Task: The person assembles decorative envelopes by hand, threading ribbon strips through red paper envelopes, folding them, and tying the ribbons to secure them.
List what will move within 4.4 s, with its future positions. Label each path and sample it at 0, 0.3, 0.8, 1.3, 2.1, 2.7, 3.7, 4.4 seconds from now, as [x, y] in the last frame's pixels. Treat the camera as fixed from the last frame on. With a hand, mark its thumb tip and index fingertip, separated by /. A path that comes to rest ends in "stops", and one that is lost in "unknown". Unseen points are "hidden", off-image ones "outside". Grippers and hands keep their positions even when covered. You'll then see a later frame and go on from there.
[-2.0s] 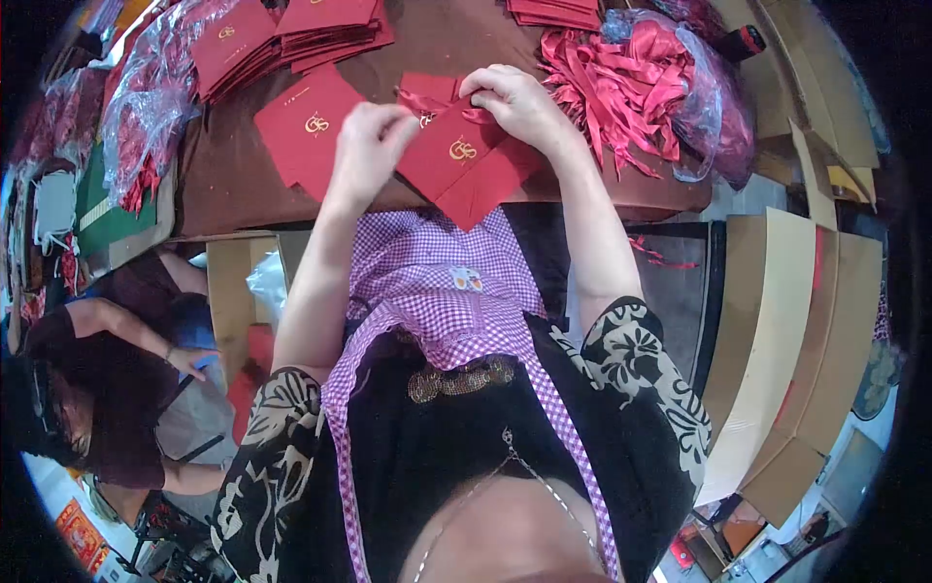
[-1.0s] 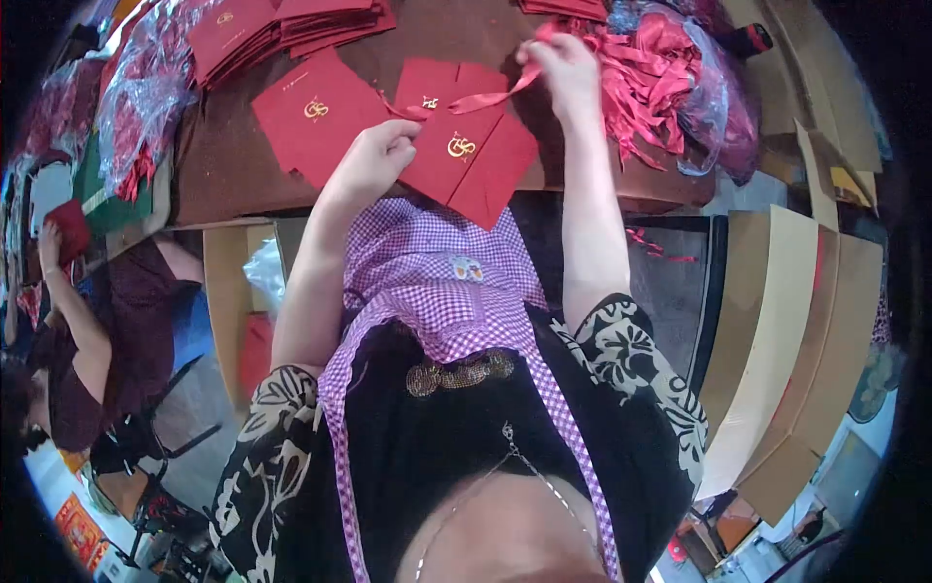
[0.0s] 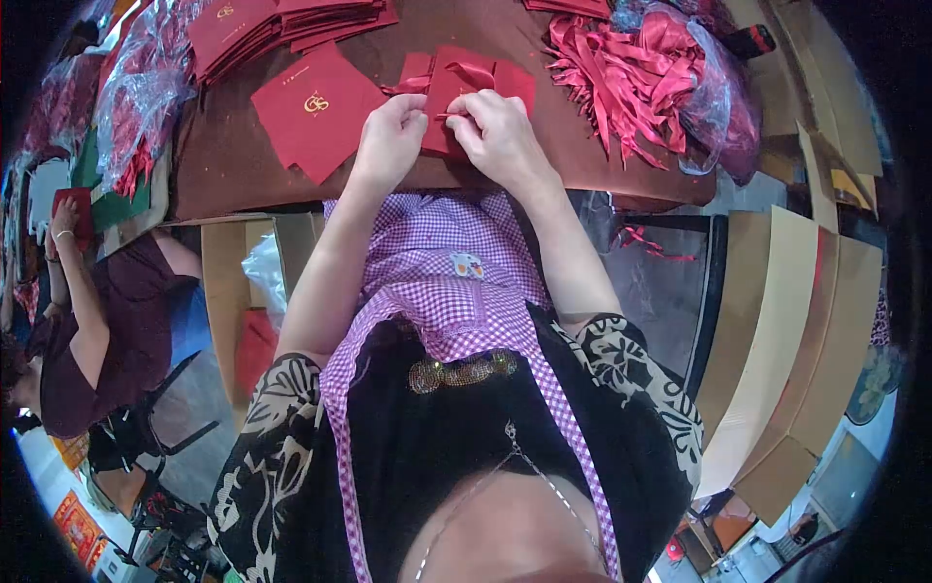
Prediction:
red paper envelope with gold logo: [478, 105] [477, 104] [477, 105] [473, 104] [478, 145] [472, 139] [495, 182] [473, 154]
red satin ribbon: [469, 74] [468, 73] [468, 76] [466, 79] [456, 109] [452, 86] [477, 90] [497, 34]
left hand: [421, 115]/[421, 99] [422, 120]/[424, 101] [421, 121]/[422, 104] [422, 121]/[430, 110] [438, 124]/[437, 124] [441, 141]/[453, 125] [458, 146]/[477, 136] [453, 121]/[456, 91]
right hand: [453, 121]/[458, 113] [452, 123]/[460, 120] [454, 126]/[459, 123] [447, 125]/[458, 121] [476, 118]/[465, 111] [491, 111]/[482, 103] [473, 91]/[487, 85] [465, 54]/[460, 46]

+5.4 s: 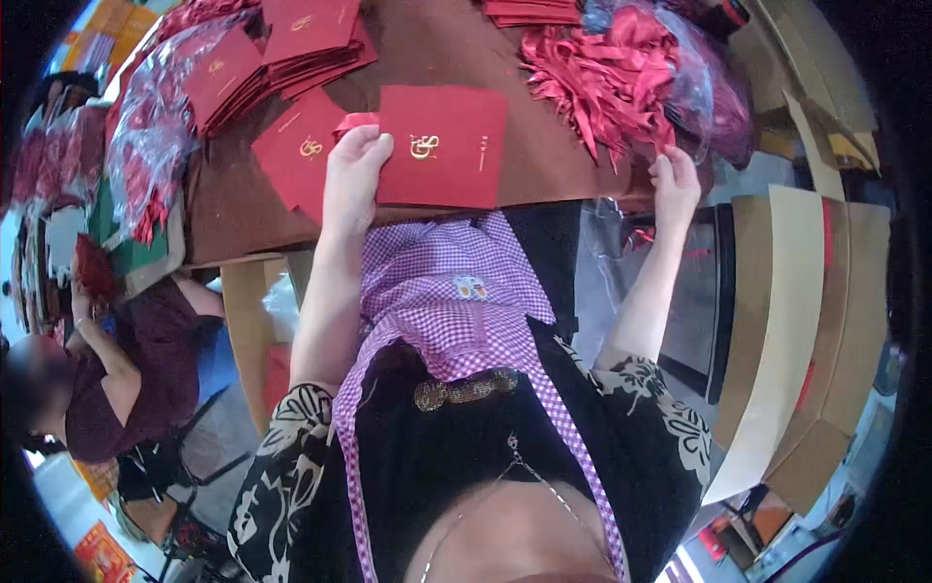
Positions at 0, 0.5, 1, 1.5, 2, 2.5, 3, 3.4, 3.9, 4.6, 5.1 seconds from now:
red paper envelope with gold logo: [441, 147] [439, 156] [441, 164] [442, 166] [446, 171] [448, 174] [449, 176] [452, 174] [452, 173] [457, 187] [458, 191]
red satin ribbon: [358, 124] [358, 124] [372, 120] [379, 119] [383, 123] [387, 123] [391, 124] [396, 124] [401, 121] [414, 126] [420, 127]
red satin ribbon: [658, 134] [546, 109] [514, 109] [516, 117] [516, 120] [516, 121] [516, 119] [518, 117] [522, 109] [453, 154] [452, 162]
left hand: [388, 135]/[391, 126] [391, 137]/[389, 125] [401, 139]/[394, 124] [409, 143]/[399, 126] [411, 148]/[407, 133] [411, 148]/[409, 136] [413, 150]/[414, 141] [418, 153]/[416, 141] [422, 154]/[419, 140] [428, 149]/[431, 131] [427, 154]/[426, 158]
right hand: [660, 156]/[661, 149] [546, 142]/[536, 125] [439, 128]/[434, 116] [432, 128]/[436, 123] [432, 131]/[439, 127] [438, 132]/[435, 133] [435, 135]/[436, 127] [431, 140]/[442, 120] [444, 137]/[444, 131] [466, 141]/[457, 137] [467, 151]/[457, 149]

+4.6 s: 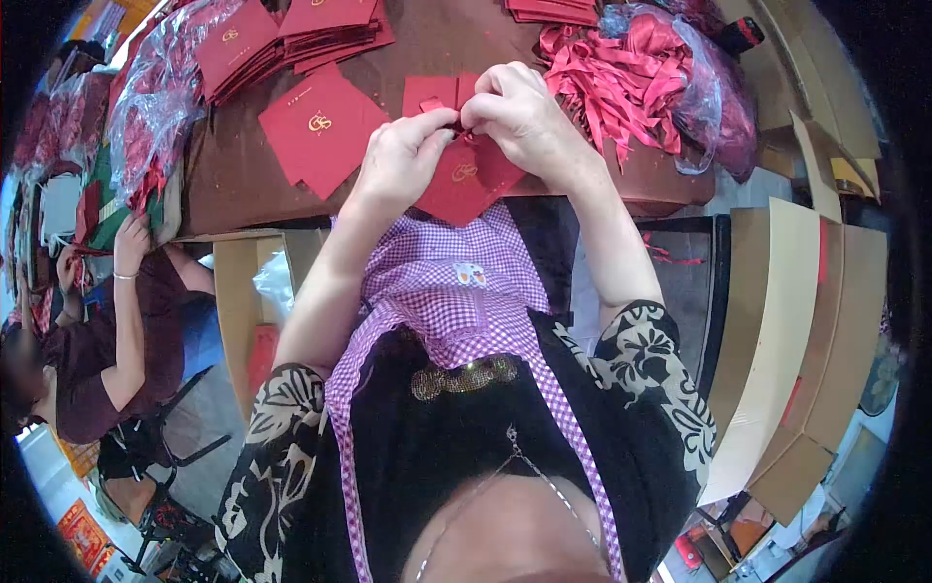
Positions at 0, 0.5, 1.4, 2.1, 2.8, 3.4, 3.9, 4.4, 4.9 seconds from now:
red paper envelope with gold logo: [470, 171] [470, 175] [485, 175] [475, 171] [481, 158] [488, 138] [484, 144] [484, 136] [483, 135]
red satin ribbon: [433, 106] [437, 109] [457, 102] [444, 98] [465, 86] [458, 74] [453, 74] [443, 76] [442, 76]
red satin ribbon: [469, 137] [467, 146] [501, 137] [495, 131] [537, 118] [492, 95] [485, 92] [473, 91] [473, 91]
left hand: [445, 130]/[448, 113] [441, 136]/[439, 140] [432, 165]/[428, 153] [409, 150]/[404, 142] [423, 127]/[419, 122] [432, 125]/[432, 110] [429, 141]/[425, 122] stops
right hand: [484, 126]/[476, 121] [483, 136]/[475, 133] [512, 88]/[504, 74] [558, 166]/[550, 147] [644, 142]/[625, 120] [474, 137]/[467, 128] [469, 136]/[468, 126] [455, 140]/[458, 134] [452, 138]/[459, 134]

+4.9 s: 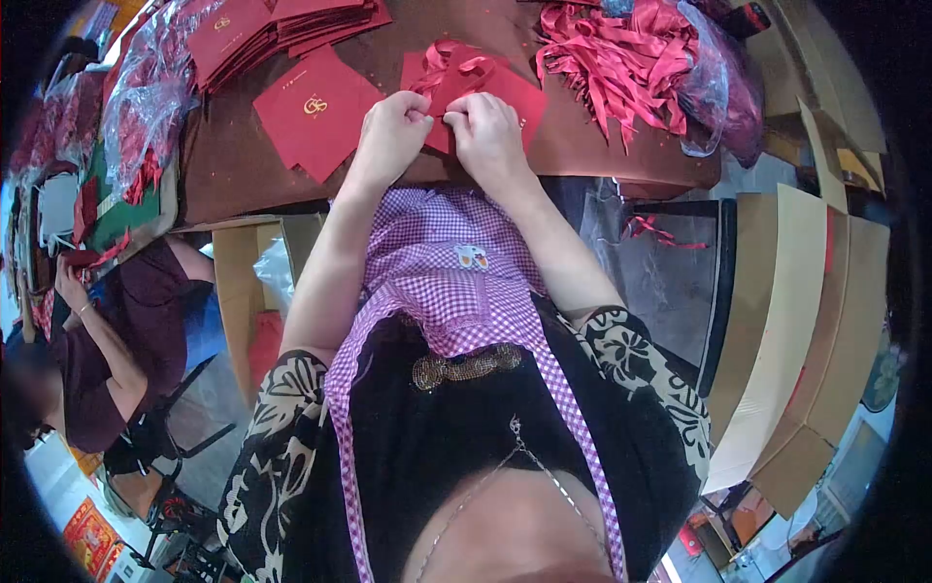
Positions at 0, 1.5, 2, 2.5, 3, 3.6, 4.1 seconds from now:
red paper envelope with gold logo: [484, 114] [492, 103] [488, 114] [489, 140] [496, 161] [496, 181] [483, 170]
red satin ribbon: [472, 69] [495, 65] [487, 75] [463, 119] [472, 141] [457, 127] [491, 129]
left hand: [426, 119]/[422, 107] [433, 102]/[443, 88] [445, 125]/[446, 123] [446, 129]/[447, 123] [453, 133]/[449, 132] [394, 83]/[403, 85] [449, 142]/[463, 134]
right hand: [451, 116]/[459, 112] [465, 118]/[471, 113] [473, 125]/[464, 102] [477, 107]/[476, 104] [489, 138]/[486, 135] [503, 152]/[499, 145] [491, 71]/[488, 75]

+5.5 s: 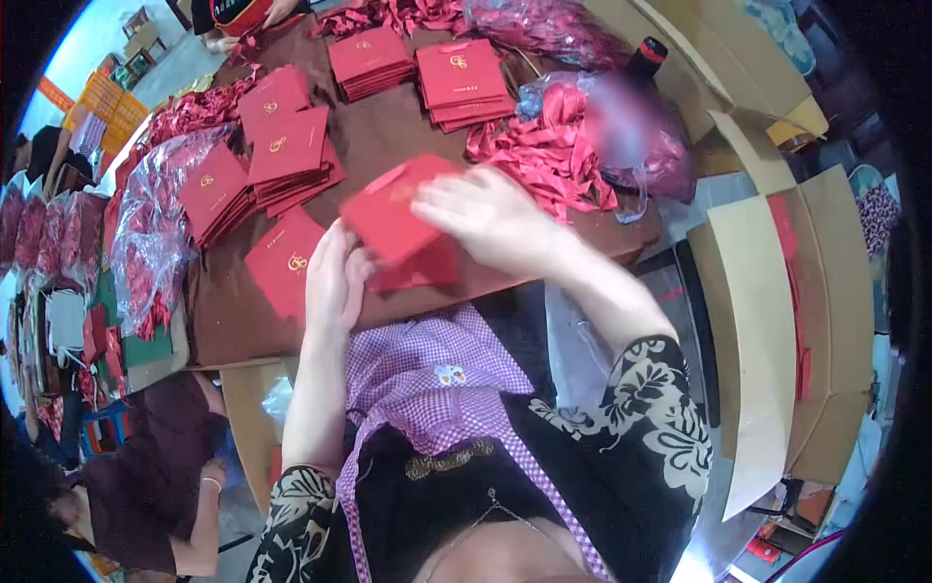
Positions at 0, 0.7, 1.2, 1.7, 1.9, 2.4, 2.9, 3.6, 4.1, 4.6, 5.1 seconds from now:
red paper envelope with gold logo: [405, 208] [457, 78] stops
left hand: [355, 242]/[355, 227] [350, 263]/[349, 253] [388, 239]/[358, 225] [378, 240]/[351, 214] [374, 242]/[351, 220] stops
right hand: [461, 225]/[423, 206] [461, 105]/[453, 76] [537, 198]/[542, 189] [532, 225]/[543, 209] [574, 169]/[566, 140] unknown

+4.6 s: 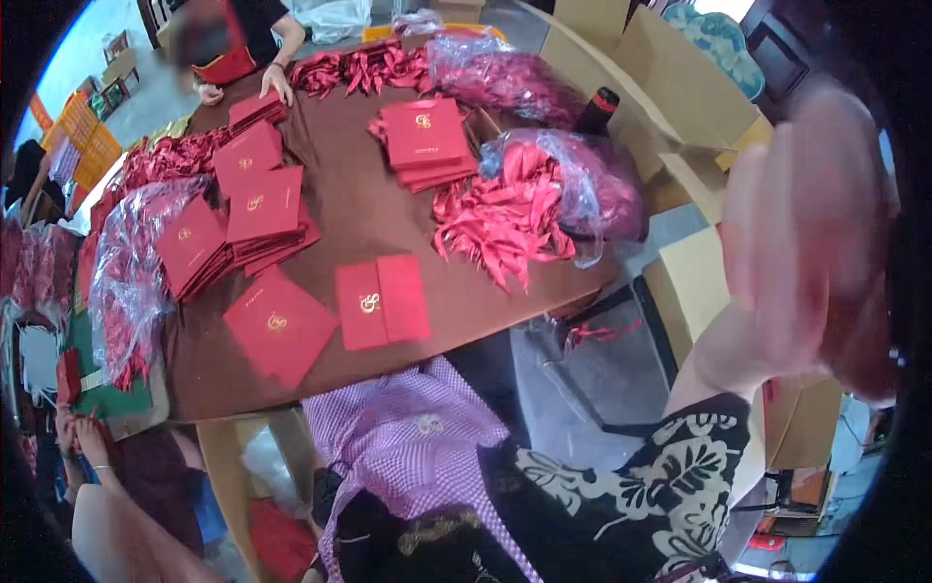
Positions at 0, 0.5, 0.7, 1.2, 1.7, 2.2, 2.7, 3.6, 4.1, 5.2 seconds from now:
red satin ribbon: hidden hidden hidden hidden hidden hidden hidden [456, 233] [448, 262] [436, 268]
left hand: [52, 336]/[82, 315] [65, 346]/[76, 319] [38, 317]/[44, 289] [97, 400]/[86, 374] [120, 432]/[97, 400] [115, 505]/[84, 469] [120, 474]/[97, 440] [133, 429]/[121, 409] [338, 281]/[334, 285] [363, 308]/[357, 289]

